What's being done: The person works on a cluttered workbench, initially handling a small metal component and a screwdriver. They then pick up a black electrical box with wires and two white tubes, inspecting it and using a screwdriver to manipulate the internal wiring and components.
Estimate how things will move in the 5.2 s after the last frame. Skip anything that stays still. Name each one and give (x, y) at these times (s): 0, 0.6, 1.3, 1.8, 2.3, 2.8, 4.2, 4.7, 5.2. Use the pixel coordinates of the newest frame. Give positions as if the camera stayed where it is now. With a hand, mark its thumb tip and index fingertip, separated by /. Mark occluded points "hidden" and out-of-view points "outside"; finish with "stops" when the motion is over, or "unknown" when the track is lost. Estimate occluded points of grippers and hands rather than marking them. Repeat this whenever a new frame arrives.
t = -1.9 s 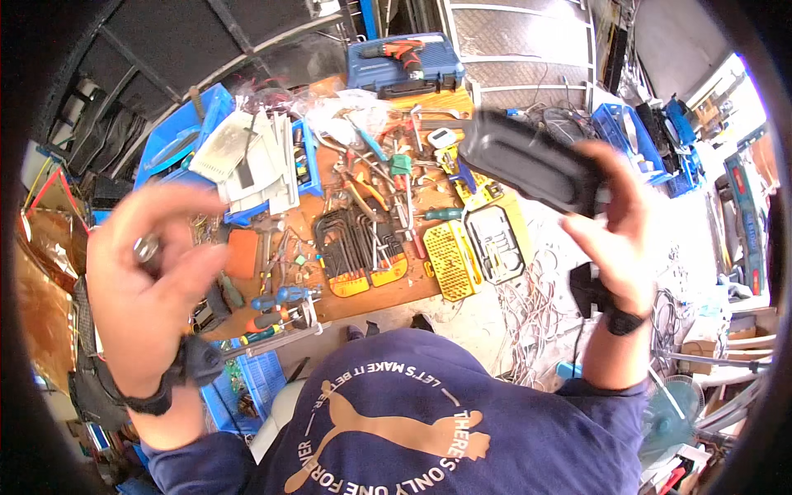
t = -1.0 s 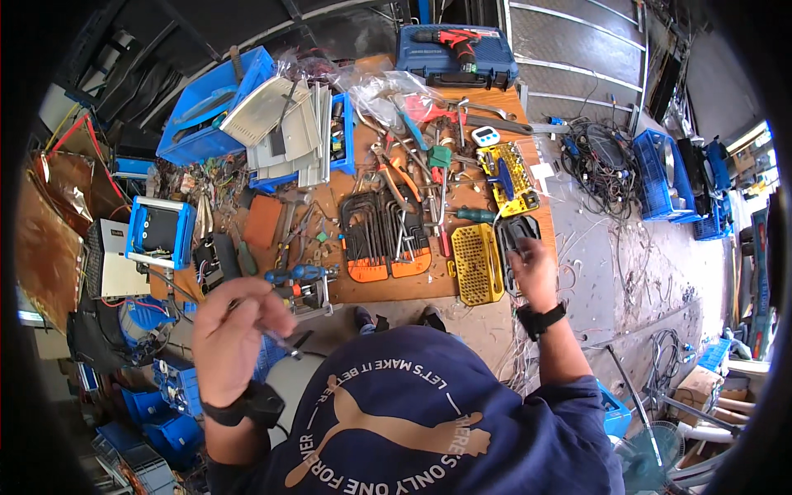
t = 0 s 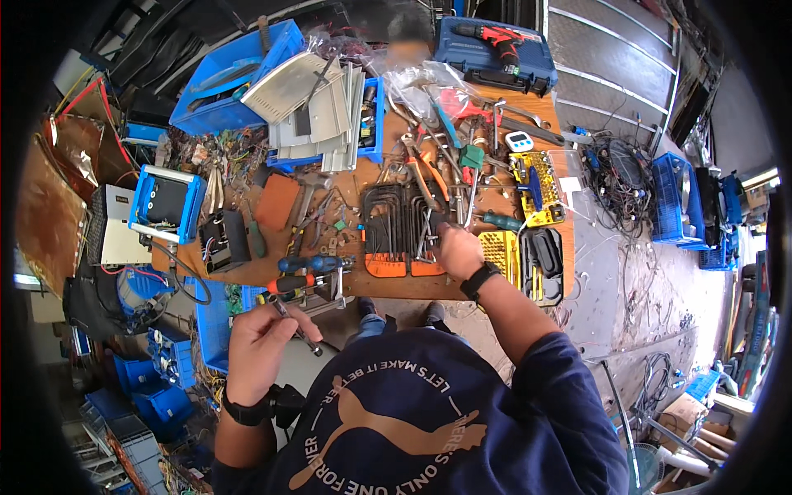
silver socket driver shaft with thick end: (298, 329) (303, 319) (356, 333) (366, 342) (418, 281) (438, 284) (443, 229) stops
slim silver socket driver shaft: (432, 243) (466, 261) (500, 280) (506, 288) (508, 299) (530, 333) (521, 324) (506, 313) (484, 320)
left hand: (296, 319)/(308, 327) (303, 332)/(308, 328) (355, 343)/(356, 336) (366, 348)/(365, 339) (418, 286)/(414, 290) (443, 269)/(443, 273) (438, 238)/(437, 243) (444, 255)/(442, 258) (457, 314)/(453, 298)
right hand: (435, 245)/(442, 236) (445, 244)/(450, 235) (497, 293)/(496, 291) (504, 300)/(507, 302) (508, 310)/(508, 314) (529, 339)/(529, 342) (518, 336)/(518, 337) (503, 325)/(502, 324) (484, 329)/(481, 321)

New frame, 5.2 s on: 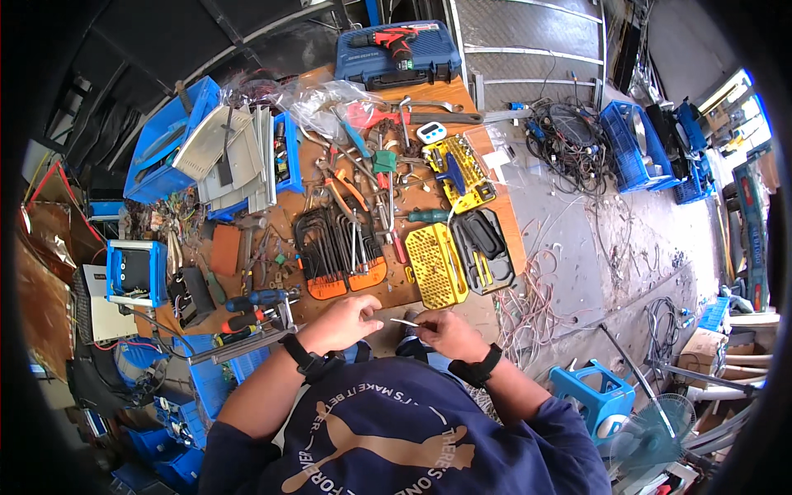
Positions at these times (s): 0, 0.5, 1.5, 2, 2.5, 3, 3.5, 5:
slim silver socket driver shaft: (412, 324) (398, 340) (403, 320) (400, 323) (408, 326) (408, 324) (433, 314) (418, 313)
left hand: (381, 324)/(377, 309) (380, 342)/(375, 342) (384, 324)/(388, 318) (383, 330)/(387, 326) (382, 332)/(387, 331) (381, 331)/(384, 325) (321, 358)/(320, 339) (197, 360)/(193, 345)
right hand: (420, 333)/(417, 325) (406, 348)/(400, 339) (411, 329)/(406, 318) (410, 331)/(404, 318) (410, 336)/(406, 321) (411, 333)/(412, 323) (429, 322)/(430, 314) (425, 323)/(423, 313)

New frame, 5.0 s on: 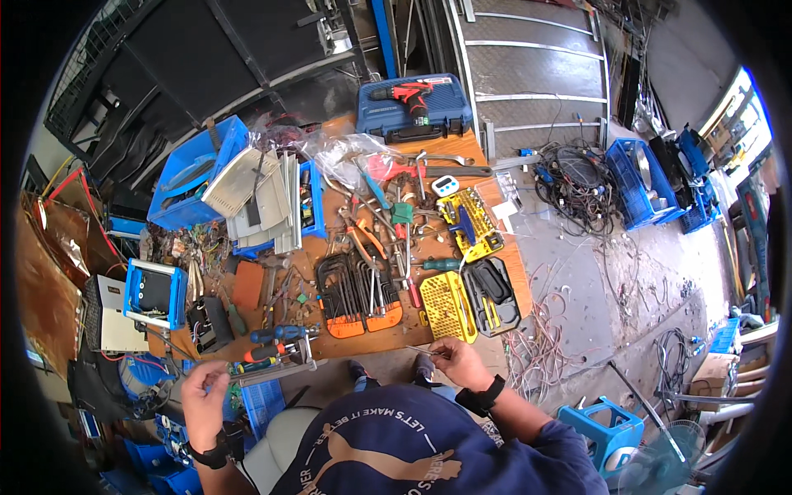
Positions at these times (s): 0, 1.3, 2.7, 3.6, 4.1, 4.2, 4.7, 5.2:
slim silver socket driver shaft: (428, 351) (427, 350) (426, 350) (370, 286) (370, 294) stops
left hand: (226, 380)/(223, 367) (216, 348)/(215, 346) (219, 346)/(222, 353) (216, 348)/(219, 356) (219, 348)/(220, 353) stops
right hand: (434, 361)/(433, 351) (435, 360)/(432, 350) (435, 358)/(431, 348) (366, 306)/(365, 301) (431, 216)/(433, 216) (442, 198)/(445, 200) (439, 196)/(445, 197) (454, 174)/(455, 175)

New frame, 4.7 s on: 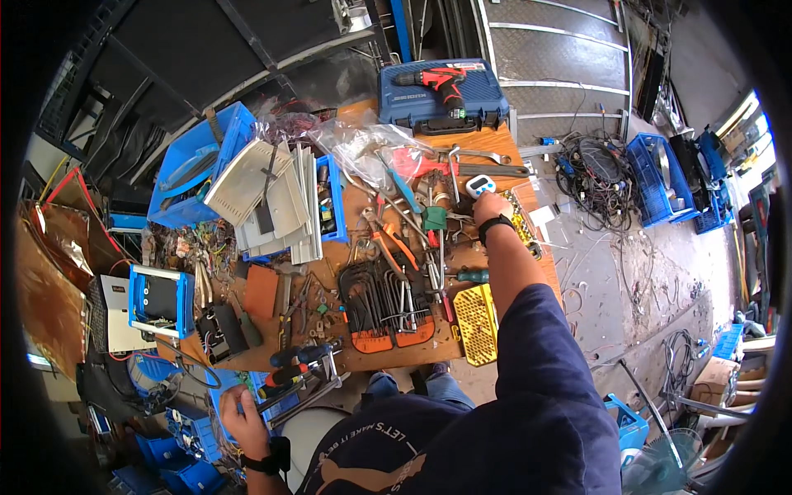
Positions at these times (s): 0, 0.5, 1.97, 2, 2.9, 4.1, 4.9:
chrome socket with adapter: hidden (505, 189) (495, 395) (495, 395) (486, 374) (200, 469) (199, 335)
left hand: (242, 393)/(244, 391) (246, 395)/(247, 392) (496, 408)/(508, 390) (495, 407)/(508, 390) (463, 388)/(468, 373) (214, 471)/(196, 461) (201, 336)/(199, 333)
right hand: (479, 204)/(484, 204) (503, 185)/(503, 186) (503, 366)/(477, 365) (502, 365)/(476, 365) (496, 379)/(480, 363) (366, 469)/(359, 461) (365, 448)/(365, 433)

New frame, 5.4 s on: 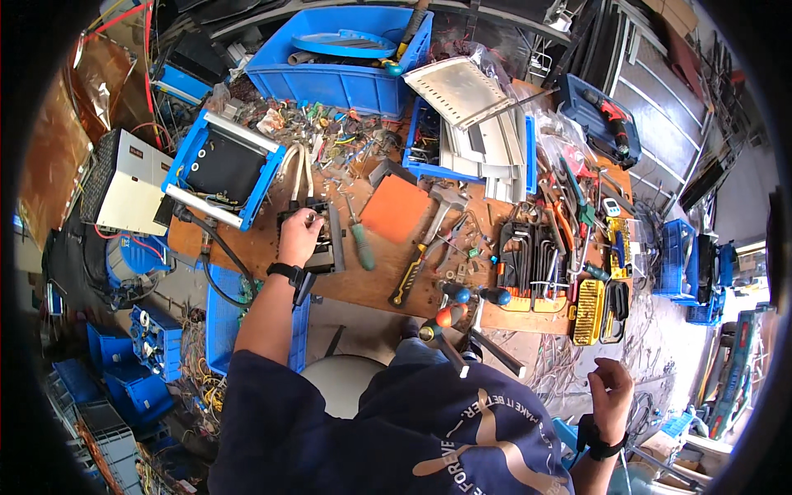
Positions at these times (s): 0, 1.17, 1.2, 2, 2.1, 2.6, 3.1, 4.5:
chrome socket with adapter: (314, 219) (373, 167) (404, 179) (680, 332) (667, 347) (614, 391) (606, 402) (621, 324)
blue T-handle driver: (619, 247) (619, 247) (619, 247) (619, 247) (619, 247) (629, 219) (618, 188) (659, 209)
left hand: (322, 221)/(317, 215) (373, 175)/(372, 163) (402, 185)/(402, 169) (671, 341)/(679, 322) (663, 358)/(670, 340) (613, 402)/(616, 386) (604, 412)/(609, 402) (620, 332)/(620, 320)
right hand: (593, 379)/(598, 363) (597, 340)/(603, 324) (597, 336)/(604, 319) (636, 273)/(632, 268) (631, 255)/(627, 252) (630, 241)/(627, 234) (617, 207)/(614, 199) (642, 302)/(639, 293)

